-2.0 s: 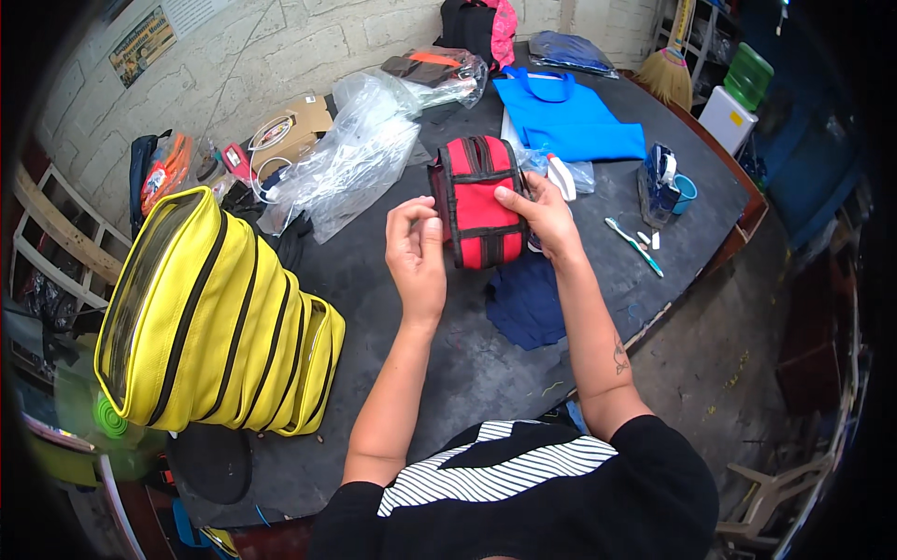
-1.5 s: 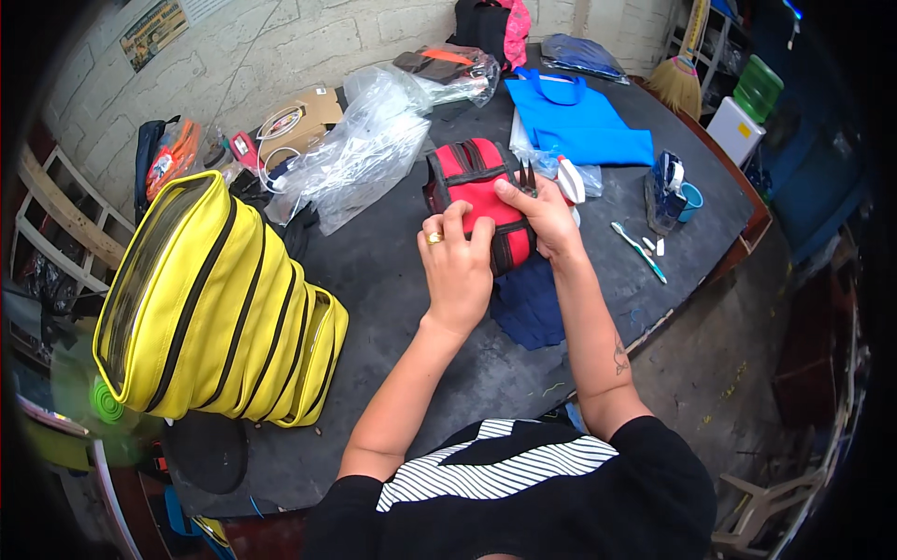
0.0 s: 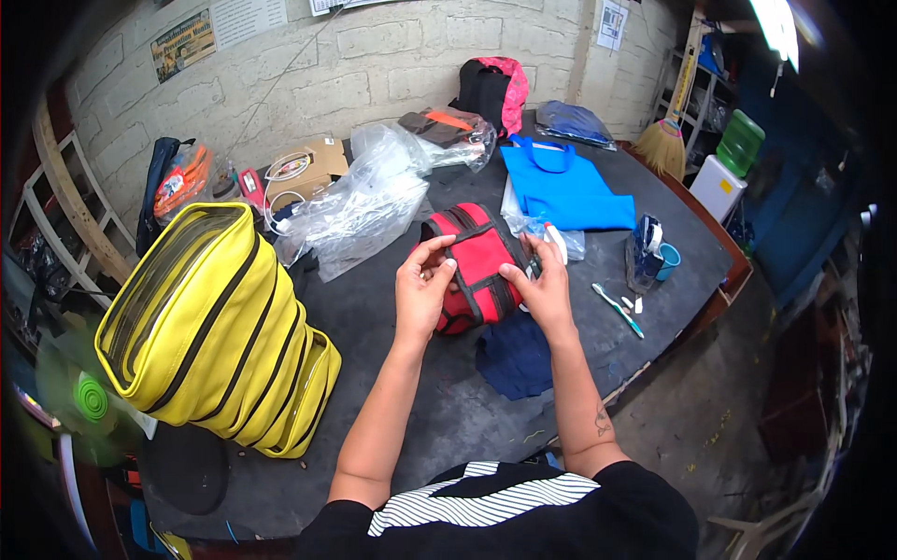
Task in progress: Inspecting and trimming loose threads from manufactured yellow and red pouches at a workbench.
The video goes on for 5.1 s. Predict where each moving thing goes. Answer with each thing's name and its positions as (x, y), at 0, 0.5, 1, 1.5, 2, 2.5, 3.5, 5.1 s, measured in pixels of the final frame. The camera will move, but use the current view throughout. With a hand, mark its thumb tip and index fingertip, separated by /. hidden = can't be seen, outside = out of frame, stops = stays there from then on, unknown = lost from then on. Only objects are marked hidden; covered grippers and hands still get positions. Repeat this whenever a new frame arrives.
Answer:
red pouch with black trim: (472, 266) (471, 262) (457, 254) (457, 254) (444, 261) (428, 261) (419, 259) (416, 262)
teal thread snips: (530, 260) (512, 291) (495, 303) (495, 300) (503, 302) (505, 343) stops
red lighter: hidden hidden (566, 350) (566, 350) (566, 350) (530, 341) (450, 322) (437, 329)
left hand: (456, 262)/(454, 239) (470, 275)/(465, 241) (464, 286)/(457, 252) (462, 285)/(455, 251) (457, 294)/(458, 270) (421, 303)/(430, 285) (422, 326)/(403, 298) (400, 302)/(411, 308)
right hand: (505, 271)/(519, 242) (500, 296)/(512, 277) (483, 310)/(492, 293) (477, 307)/(486, 292) (492, 309)/(497, 297) (561, 350)/(561, 329) (430, 323)/(445, 325) (420, 331)/(433, 325)

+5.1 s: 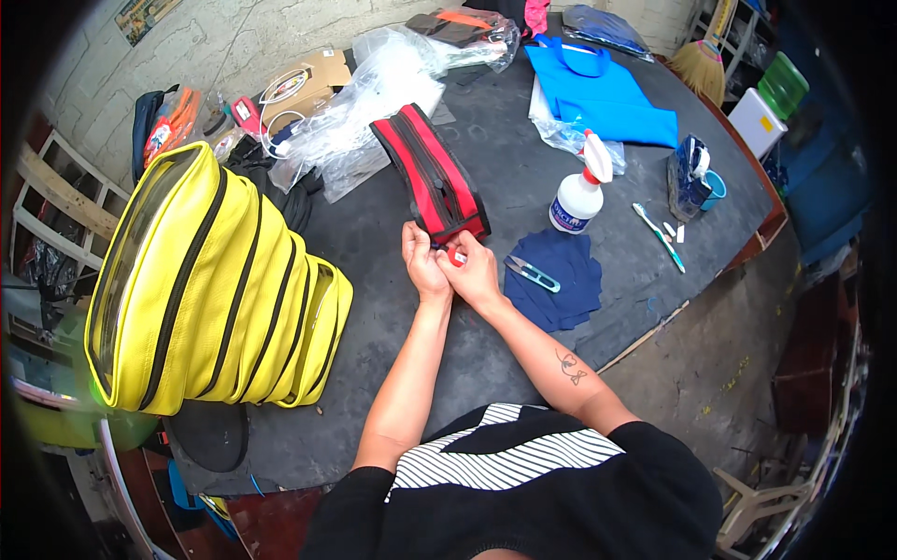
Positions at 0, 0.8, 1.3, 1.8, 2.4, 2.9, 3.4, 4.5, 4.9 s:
red pouch with black trim: (430, 175) (434, 178) (433, 176) (433, 174) (433, 173) (434, 178) (433, 176) (479, 189) (489, 183)
red lighter: (457, 258) (468, 267) (460, 262) (460, 257) (472, 256) (507, 243) (506, 235) (549, 211) (564, 217)
left hand: (413, 223)/(427, 229) (408, 241)/(428, 231) (408, 242)/(429, 233) (410, 242)/(432, 235) (421, 241)/(437, 236) (433, 239)/(437, 237) (434, 238)/(437, 238) (479, 261)/(457, 247) (462, 259)/(446, 219)
right hand: (439, 254)/(453, 246) (449, 263)/(469, 254) (445, 260)/(462, 251) (442, 256)/(461, 249) (448, 245)/(467, 243) (488, 233)/(505, 234) (487, 225)/(503, 227) (523, 213)/(527, 209) (546, 220)/(539, 205)

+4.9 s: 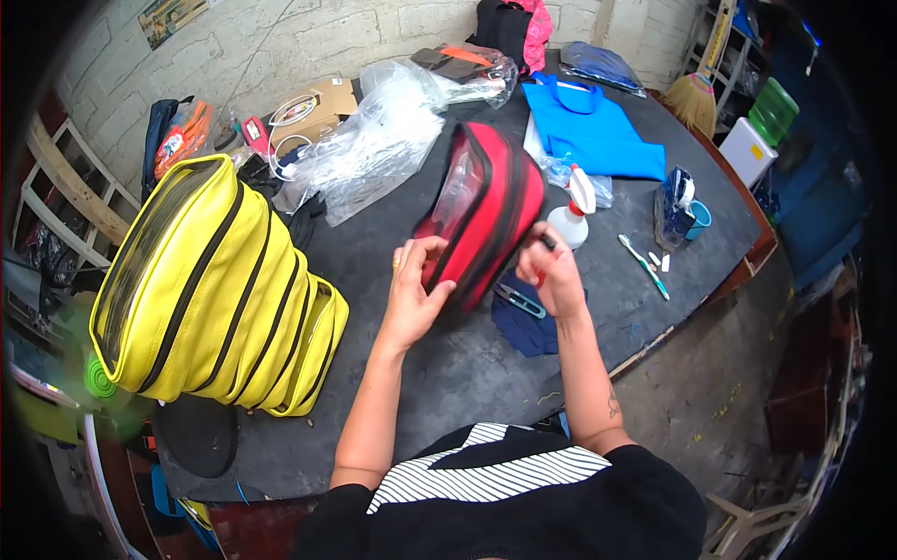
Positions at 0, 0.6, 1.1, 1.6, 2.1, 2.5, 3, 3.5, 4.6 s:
red pouch with black trim: (481, 213) (473, 227) (462, 217) (449, 235) (454, 230) (482, 237) (500, 229) stops
teal thread snips: (519, 300) (519, 300) (519, 300) (515, 296) (546, 281) (547, 268) (570, 269) (572, 273) (569, 283)
red lighter: (547, 244) (546, 256) (534, 249) (587, 296) stops
left hand: (453, 283)/(440, 245) (467, 274)/(454, 262) (464, 236)/(446, 214) (450, 311)/(440, 289) (471, 271)/(468, 258) (469, 276)/(475, 260) (514, 267)/(523, 255) (514, 267)/(514, 260) (522, 278)/(523, 271)
right hand: (532, 247)/(526, 234) (513, 262)/(519, 248) (520, 259)/(528, 252) (520, 306)/(527, 289) (549, 258)/(533, 267) (512, 277)/(516, 254) (541, 289)/(534, 256) (534, 293)/(534, 261) (555, 295)/(570, 282)

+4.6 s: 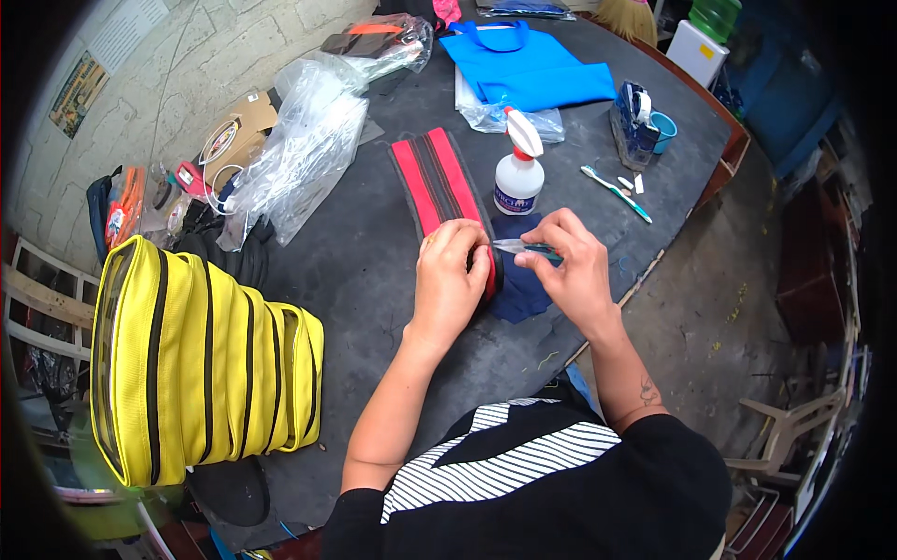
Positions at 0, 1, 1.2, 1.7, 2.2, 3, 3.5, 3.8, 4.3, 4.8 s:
red pouch with black trim: (442, 200) (444, 221) (442, 223) (429, 213) (446, 200) (432, 210) (385, 266) (413, 259) (401, 252) (389, 245)
teal thread snips: (527, 249) (522, 257) (527, 262) (525, 237) (536, 229) (515, 250) (516, 249) (564, 229) (516, 233) (516, 230)
left hand: (481, 249)/(479, 241) (434, 232)/(455, 201) (411, 215)/(407, 181) (423, 243)/(406, 219) (445, 266)/(415, 246) (393, 229)/(379, 228) (475, 269)/(451, 225) (337, 282)/(333, 272) (330, 295)/(312, 270) (326, 315)/(278, 273)
right hand: (522, 258)/(535, 239) (489, 288)/(482, 242) (493, 295)/(485, 246) (516, 252)/(498, 228) (491, 250)/(501, 231) (467, 273)/(481, 254) (500, 267)/(511, 243) (543, 236)/(547, 230) (496, 252)/(493, 234) (497, 252)/(498, 232)

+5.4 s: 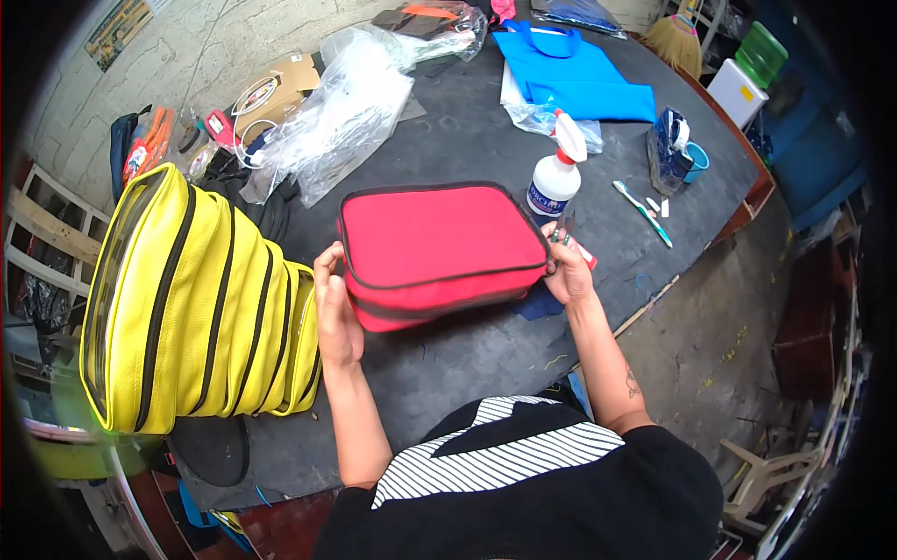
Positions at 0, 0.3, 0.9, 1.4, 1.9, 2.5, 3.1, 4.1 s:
red pouch with black trim: (443, 252) (433, 254) (431, 263) (446, 270) (434, 268) (433, 268) (436, 266) (422, 273)
teal thread snips: (559, 234) (560, 236) (558, 235) (546, 249) (528, 246) (536, 242) (543, 239) (533, 248)
left hand: (344, 277)/(343, 244) (346, 299)/(321, 246) (372, 322)/(332, 248) (390, 282)/(384, 248) (510, 292)/(516, 264) (512, 292)/(519, 265) (515, 292)/(518, 270) (506, 264)/(502, 259)
right hand: (546, 245)/(547, 238) (539, 255)/(546, 237) (533, 252)/(533, 243) (527, 254)/(536, 240) (544, 247)/(532, 232) (533, 246)/(530, 235) (537, 255)/(533, 241) (517, 259)/(516, 267)

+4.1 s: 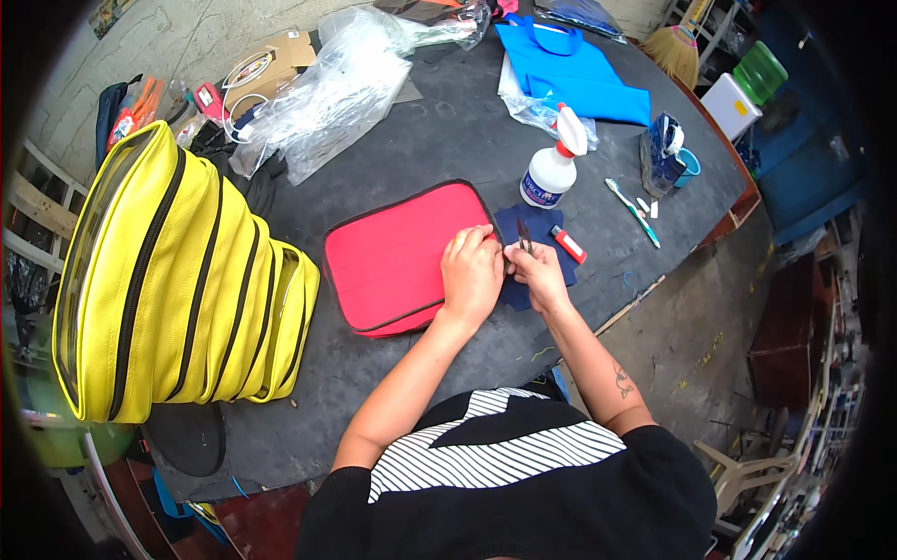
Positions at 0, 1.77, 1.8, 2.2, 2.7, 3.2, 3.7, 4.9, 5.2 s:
red pouch with black trim: (411, 258) (409, 256) (409, 256) (428, 256) (407, 258) (407, 236) stops
teal thread snips: (524, 238) hidden hidden (595, 239) (509, 228) (511, 244) (504, 212) (500, 215) (493, 174)
left hand: (497, 253)/(494, 247) (492, 254)/(488, 247) (491, 254)/(488, 247) (394, 210)/(378, 208) (459, 210)/(460, 203) (485, 214)/(478, 217) (480, 213)/(476, 214) (476, 215)/(475, 219) (434, 200)/(432, 186)
right hand: (508, 248)/(506, 256) (515, 259)/(518, 250) (516, 257)/(520, 247) (587, 237)/(594, 229) (497, 228)/(499, 227) (493, 248)/(489, 243) (509, 212)/(513, 199) (506, 221)/(509, 212) (494, 192)/(503, 165)

